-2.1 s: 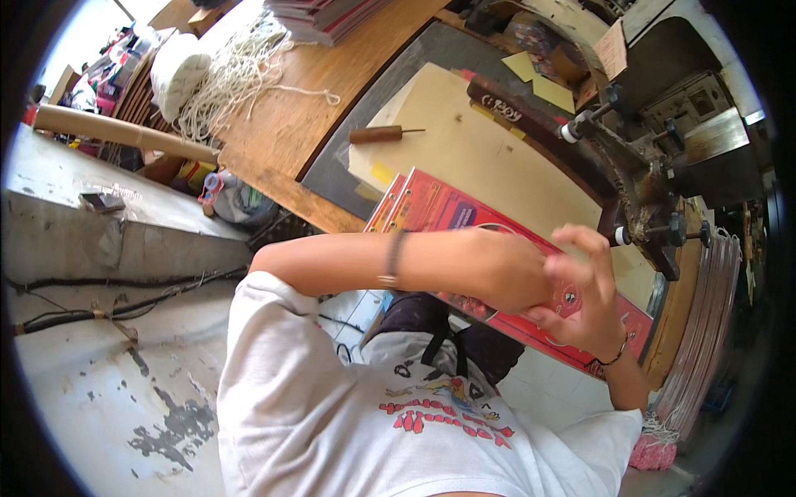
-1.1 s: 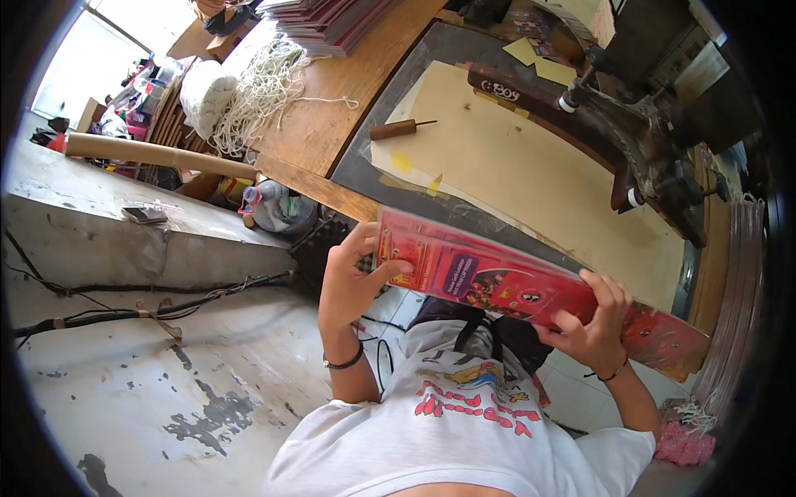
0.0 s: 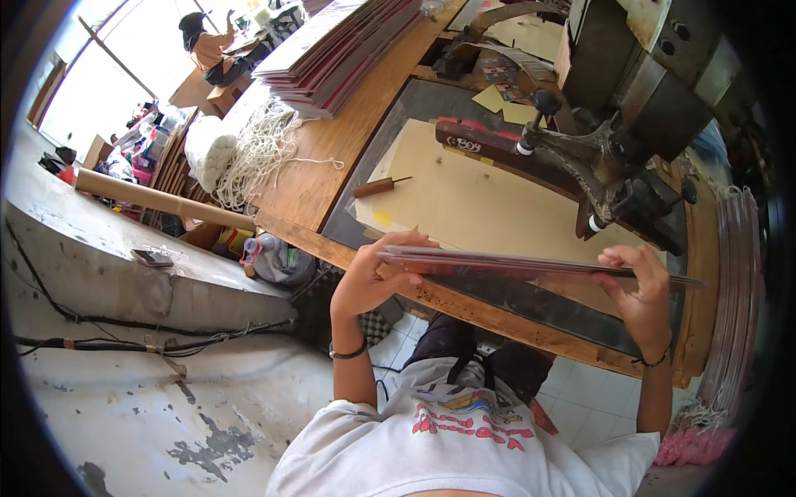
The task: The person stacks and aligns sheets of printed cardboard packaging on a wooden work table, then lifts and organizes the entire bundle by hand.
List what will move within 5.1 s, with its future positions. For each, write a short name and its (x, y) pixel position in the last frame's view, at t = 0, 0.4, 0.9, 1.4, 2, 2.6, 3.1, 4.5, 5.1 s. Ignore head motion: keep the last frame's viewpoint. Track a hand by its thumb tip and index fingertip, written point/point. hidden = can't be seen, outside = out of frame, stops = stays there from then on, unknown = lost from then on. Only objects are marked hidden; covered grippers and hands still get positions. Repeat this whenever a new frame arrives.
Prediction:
thin bundle of red printed cardboard sheets: (529, 266) (530, 275) (550, 259) (547, 262) (528, 280) (530, 288) (531, 288) (527, 293) (527, 294)
left hand: (421, 279)/(423, 241) (422, 277)/(427, 257) (383, 252)/(380, 240) (398, 248)/(368, 188) (401, 257)/(391, 245) (382, 270)/(390, 222) (389, 270)/(401, 236) (390, 271)/(402, 248) (388, 270)/(402, 248)
right hand: (595, 282)/(610, 256) (651, 296)/(664, 272) (664, 269)/(716, 264) (669, 283)/(687, 267) (692, 324)/(687, 307) (693, 330)/(685, 302) (698, 327)/(692, 301) (697, 328)/(680, 303) (696, 326)/(679, 302)

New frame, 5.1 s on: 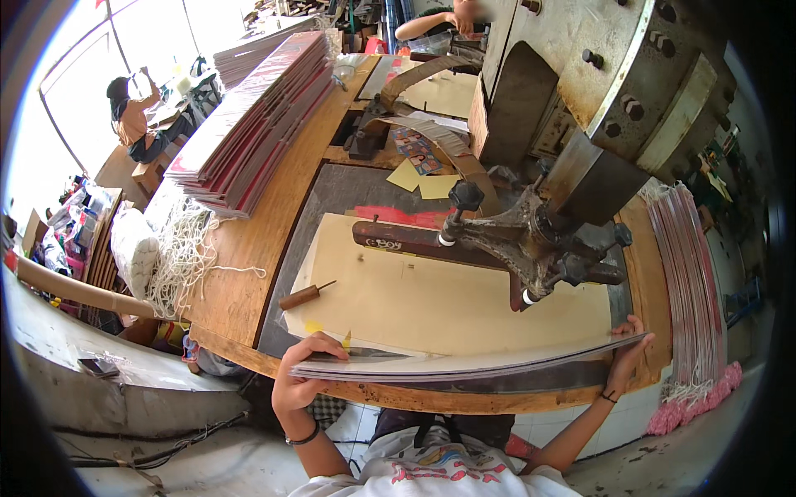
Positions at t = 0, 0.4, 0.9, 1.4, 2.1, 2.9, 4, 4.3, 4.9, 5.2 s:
left hand: (331, 381)/(340, 354) (332, 382)/(340, 355) (335, 384)/(342, 355) (330, 384)/(341, 356) (350, 368)/(343, 348) (346, 380)/(342, 365) (349, 369)/(345, 345) (344, 371)/(338, 329) (343, 374)/(330, 322) (344, 378)/(331, 354)
right hand: (653, 333)/(629, 317) (653, 334)/(630, 318) (654, 332)/(629, 317) (654, 331)/(630, 316) (652, 327)/(628, 313) (653, 328)/(628, 324) (654, 329)/(638, 312) (653, 329)/(638, 311) (649, 330)/(625, 333) (648, 329)/(626, 314)

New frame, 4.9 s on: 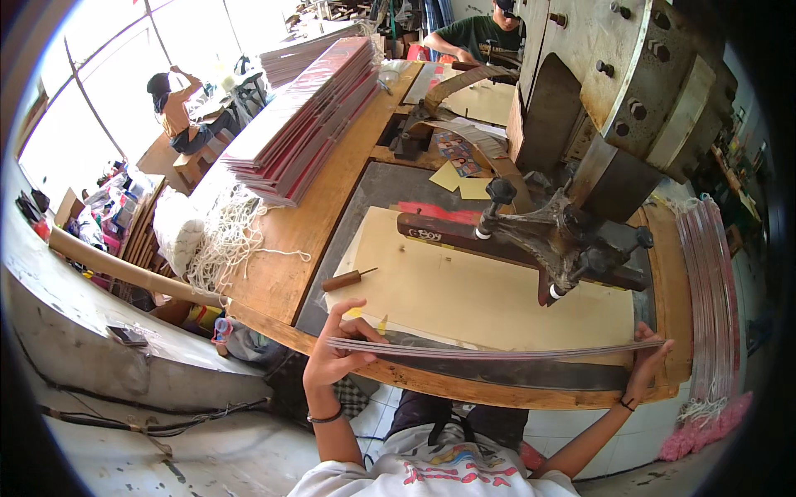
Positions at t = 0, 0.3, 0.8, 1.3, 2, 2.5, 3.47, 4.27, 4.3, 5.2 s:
thin bundle of red printed cardboard sheets: (500, 355) (498, 356) (502, 352) (486, 352) (301, 215) (267, 113) (289, 91) (300, 95) (299, 95) hidden
left hand: (375, 354)/(368, 305) (375, 360)/(365, 335) (351, 344)/(325, 304) (327, 333)/(327, 320) (102, 194)/(86, 183) (245, 164)/(239, 146) (249, 128)/(236, 132) (260, 132)/(250, 133) (260, 133)/(250, 132) (256, 140)/(251, 133)
right hand: (670, 340)/(646, 342) (669, 339)/(649, 324) (639, 341)/(666, 313) (624, 354)/(637, 342) (470, 345)/(487, 323) (292, 200)/(307, 191) (261, 154)/(280, 156) (257, 148)/(272, 165) (256, 149)/(271, 164) (251, 151)/(269, 165)

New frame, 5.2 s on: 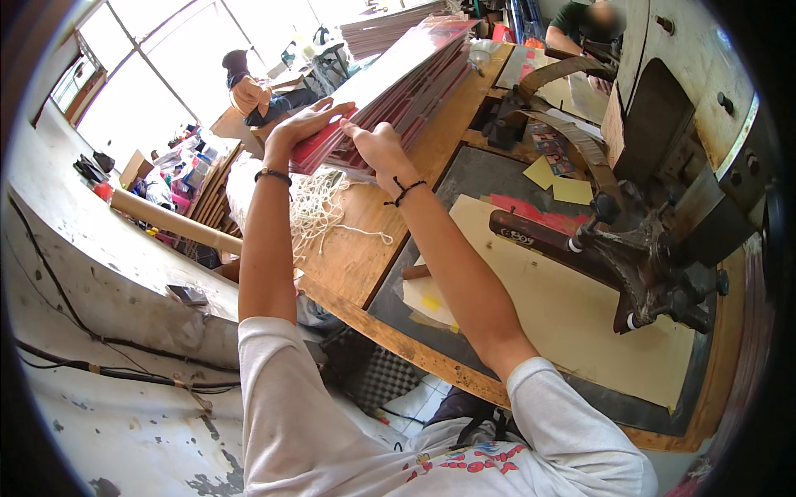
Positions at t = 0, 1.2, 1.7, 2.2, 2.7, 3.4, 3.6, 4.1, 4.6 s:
thick stack of red printed cardboard sheets: (392, 84) (404, 69) (401, 66) (382, 61) (410, 68) (418, 54) (410, 47) (346, 23) (312, 103)
left hand: (344, 111)/(338, 104) (357, 92)/(334, 119) (355, 109)/(362, 92) (367, 88)/(345, 120) (387, 92)/(385, 101) (386, 92)/(386, 105) (378, 86)/(382, 98) (368, 87)/(383, 105) (387, 188)/(382, 175)
right hand: (339, 123)/(358, 138) (348, 99)/(358, 121) (377, 94)/(371, 105) (376, 90)/(372, 103) (413, 73)/(397, 82) (403, 86)/(399, 93) (401, 80)/(398, 86) (394, 65)/(402, 46) (402, 168)/(418, 65)

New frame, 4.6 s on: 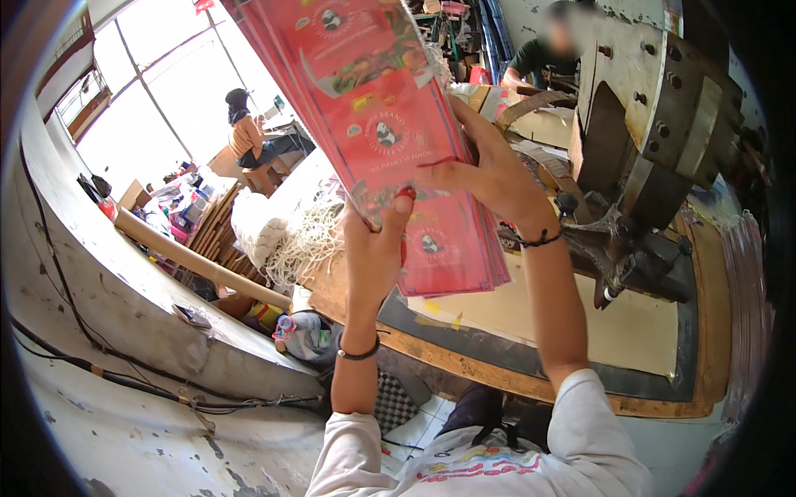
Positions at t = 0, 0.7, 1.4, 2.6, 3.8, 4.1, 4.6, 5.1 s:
thick stack of red printed cardboard sheets: (379, 124) (447, 298) (511, 324) (547, 330) (542, 337) (537, 331) (544, 328) (553, 334)
left hand: (403, 196)/(396, 191) (550, 386)/(552, 364) (643, 400)/(647, 393) (517, 343)/(511, 287) (517, 361)/(512, 304) (520, 360)/(510, 301) (527, 323)/(517, 294) (526, 315)/(513, 291)
right hand: (420, 173)/(424, 108) (555, 397)/(553, 318) (644, 393)/(634, 331) (686, 390)/(743, 277) (637, 321)/(620, 305) (660, 342)/(643, 312) (625, 384)/(633, 349) (632, 395)/(638, 359)

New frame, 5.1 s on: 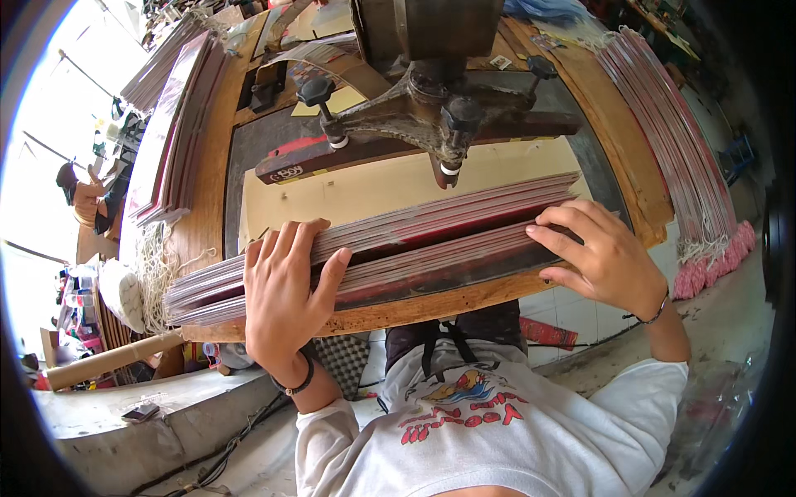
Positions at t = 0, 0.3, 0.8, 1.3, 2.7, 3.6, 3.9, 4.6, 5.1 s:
thick stack of red printed cardboard sheets: (392, 255) (395, 250) (393, 266) (388, 265) (391, 259) (366, 258) (373, 260) (346, 266) (320, 272)
left hand: (345, 250)/(320, 227) (345, 247)/(320, 225) (347, 263)/(316, 223) (345, 252)/(341, 203) (338, 306)/(338, 227) (383, 304)/(338, 228) (162, 366)/(151, 299) (141, 338)/(178, 264) (141, 335)/(181, 265)
right hand: (550, 274)/(535, 233) (556, 276)/(539, 244) (563, 287)/(544, 273) (564, 274)/(558, 248) (650, 229)/(621, 173) (545, 242)/(553, 204) (545, 234)/(552, 217) (565, 231)/(575, 196) (558, 237)/(561, 179)

